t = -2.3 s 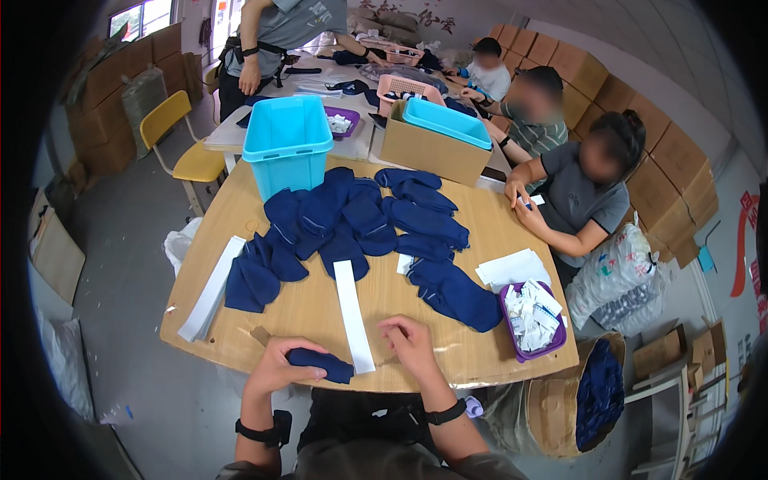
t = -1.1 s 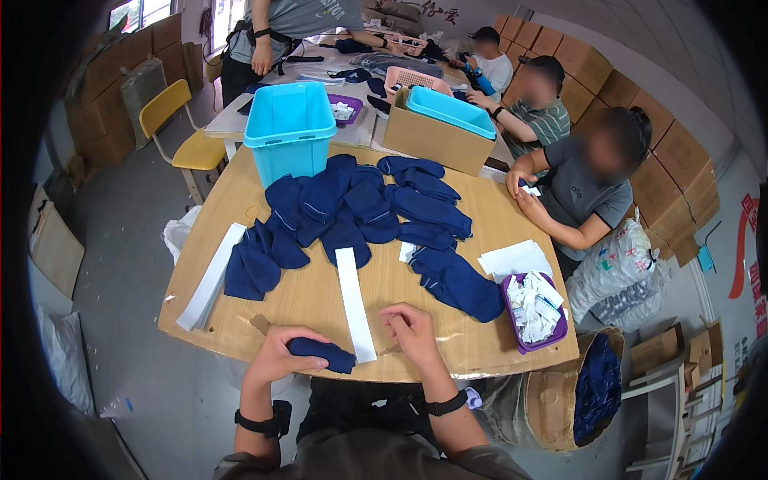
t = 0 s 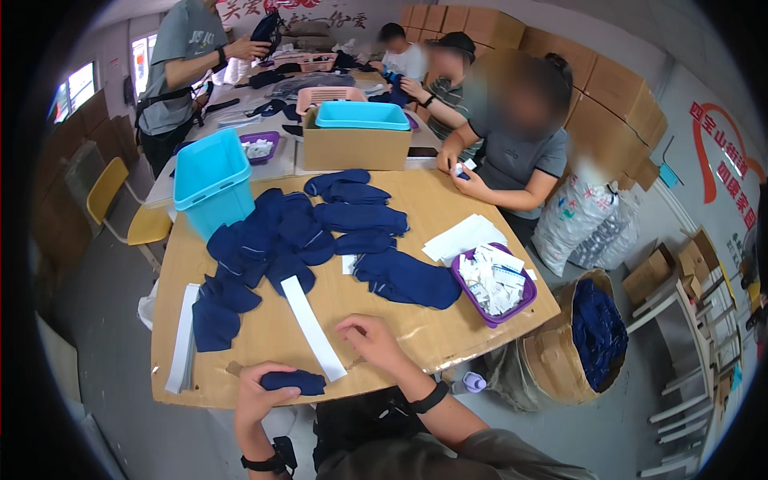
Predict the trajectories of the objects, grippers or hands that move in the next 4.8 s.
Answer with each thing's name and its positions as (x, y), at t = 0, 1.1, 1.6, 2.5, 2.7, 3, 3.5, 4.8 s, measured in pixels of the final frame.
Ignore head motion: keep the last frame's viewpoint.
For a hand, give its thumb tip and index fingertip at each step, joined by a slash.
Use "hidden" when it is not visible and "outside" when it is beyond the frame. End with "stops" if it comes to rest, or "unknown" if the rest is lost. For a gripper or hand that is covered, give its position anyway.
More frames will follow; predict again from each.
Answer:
rolled navy socks: (293, 382) (295, 384) (296, 383) (257, 366) (260, 370) (267, 375) (284, 401) (307, 438)
navy eye mask with black straps: hidden hidden hidden (342, 208) (340, 218) (350, 255) (345, 310) (345, 310)
left hand: (298, 393)/(291, 374) (302, 396)/(296, 375) (304, 395)/(297, 375) (252, 378)/(248, 355) (255, 381)/(252, 358) (261, 384)/(260, 363) (294, 409)/(282, 385) (305, 448)/(296, 431)
right hand: (344, 332)/(334, 330) (349, 329)/(339, 328) (354, 329)/(345, 330) (340, 242)/(332, 219) (348, 236)/(341, 226) (369, 264)/(353, 252) (373, 374)/(360, 355) (324, 443)/(303, 422)

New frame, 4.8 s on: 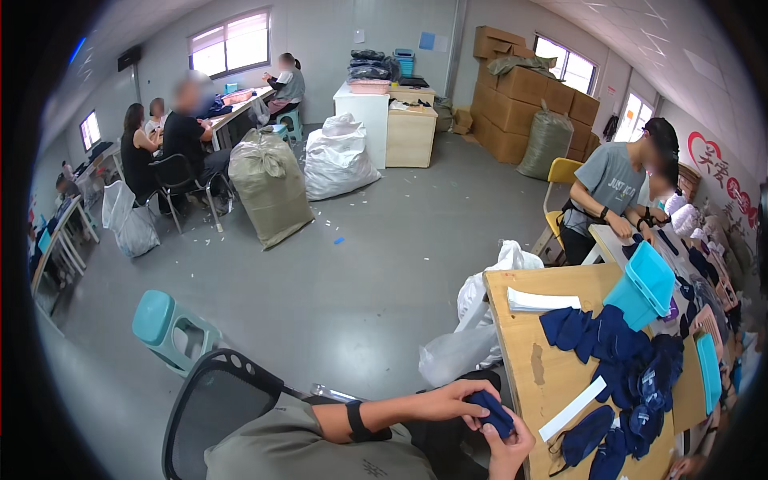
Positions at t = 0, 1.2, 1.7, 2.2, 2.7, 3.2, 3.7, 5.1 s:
rolled navy socks: (491, 412) (489, 443) (482, 441) (476, 446) (469, 444) (473, 447) (488, 446) (475, 439)
left hand: (488, 410)/(499, 403) (479, 435)/(492, 432) (476, 436)/(484, 433) (474, 436)/(477, 433) (473, 434)/(468, 432) (468, 441)/(482, 433) (476, 451)/(485, 441) (472, 426)/(475, 426)
right hand: (485, 425)/(501, 408) (484, 451)/(496, 442) (477, 451)/(493, 438) (468, 452)/(489, 442) (464, 449)/(480, 442) (468, 452)/(476, 452) (478, 455)/(479, 450) (467, 440)/(486, 436)

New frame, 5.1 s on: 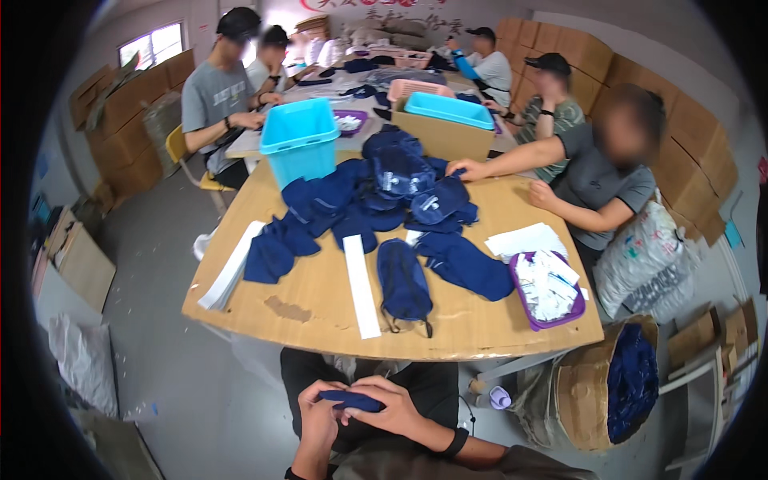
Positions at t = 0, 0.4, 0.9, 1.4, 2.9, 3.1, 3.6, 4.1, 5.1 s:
rolled navy socks: (350, 400) (356, 401) (356, 409) (358, 415) (407, 414) (406, 411) (406, 409) (402, 420) (412, 429)
navy eye mask with black straps: (403, 280) (403, 280) (403, 280) (403, 280) (403, 280) (403, 280) (403, 280) (408, 300) (384, 312)
white paper strip: (361, 287) (361, 287) (361, 287) (361, 287) (338, 288) (351, 290) stops
left hand: (336, 397)/(336, 395) (341, 396)/(342, 395) (353, 412)/(351, 403) (352, 413)/(351, 405) (388, 341)/(390, 322) (386, 341)/(392, 331) (372, 348)/(384, 341) (391, 325)/(406, 320) (368, 305)/(367, 288)
right hand: (349, 410)/(350, 389) (354, 406)/(354, 393) (362, 409)/(356, 399) (362, 423)/(358, 402) (411, 413)/(407, 402) (411, 410)/(407, 399) (408, 411)/(405, 400) (404, 422)/(401, 413) (408, 431)/(408, 427)

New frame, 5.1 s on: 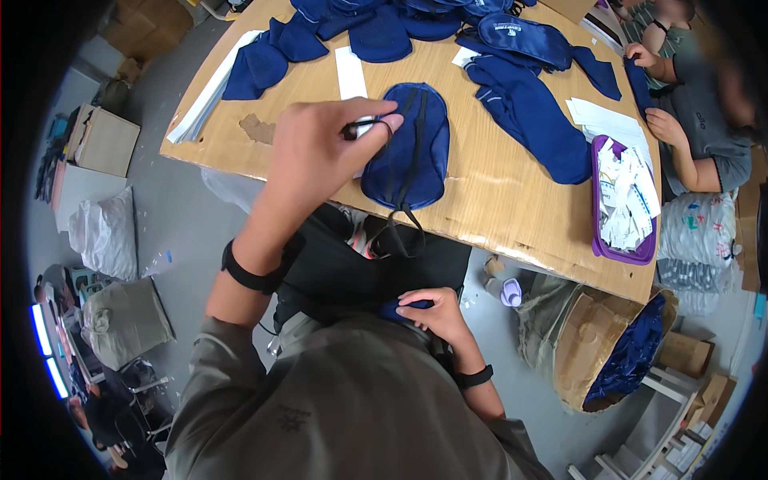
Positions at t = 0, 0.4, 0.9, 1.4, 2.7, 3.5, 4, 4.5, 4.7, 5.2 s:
navy eye mask with black straps: (408, 145) (418, 129) (413, 131) (411, 123) (416, 118) (424, 120) stops
left hand: (384, 129)/(388, 103) (399, 107)/(439, 85) (396, 98)/(446, 74) (394, 81)/(438, 56) (356, 136)/(353, 128) (428, 136)/(438, 112) (431, 146)/(430, 119) (416, 151)/(425, 123) (383, 166)/(400, 135) (399, 210)/(433, 195)

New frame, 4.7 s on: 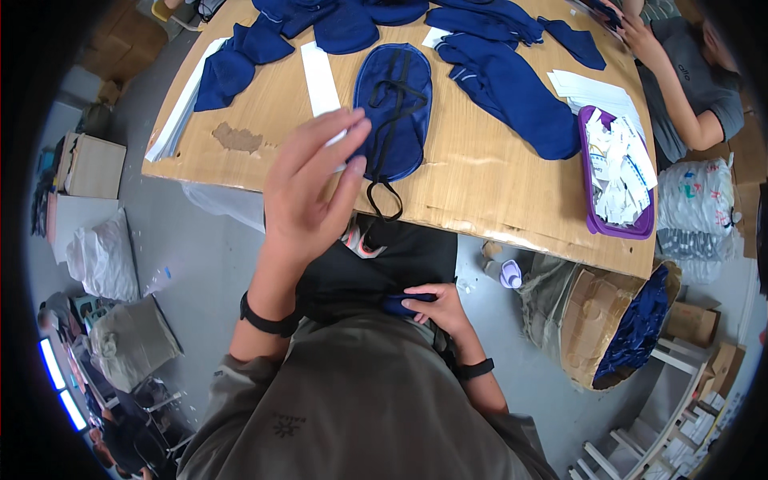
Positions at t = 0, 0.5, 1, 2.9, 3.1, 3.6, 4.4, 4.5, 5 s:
navy eye mask with black straps: (391, 112) (391, 112) (389, 111) (378, 102) (378, 95) (378, 95) (397, 116) (395, 113) (403, 118)
left hand: (352, 161)/(364, 126) (376, 203)/(409, 185) (392, 176)/(407, 156) (349, 75)/(371, 65) (294, 162)/(310, 148) (370, 190)/(377, 179) (366, 197)/(385, 182) (367, 189)/(386, 171) (404, 172)/(422, 166)
right hand: (406, 304)/(405, 293) (403, 300)/(403, 292) (403, 300)/(403, 291) (403, 297)/(401, 289) (405, 296)/(402, 288) (399, 294)/(396, 285) (393, 292)/(391, 284) (395, 292)/(393, 284) (403, 291)/(402, 283)

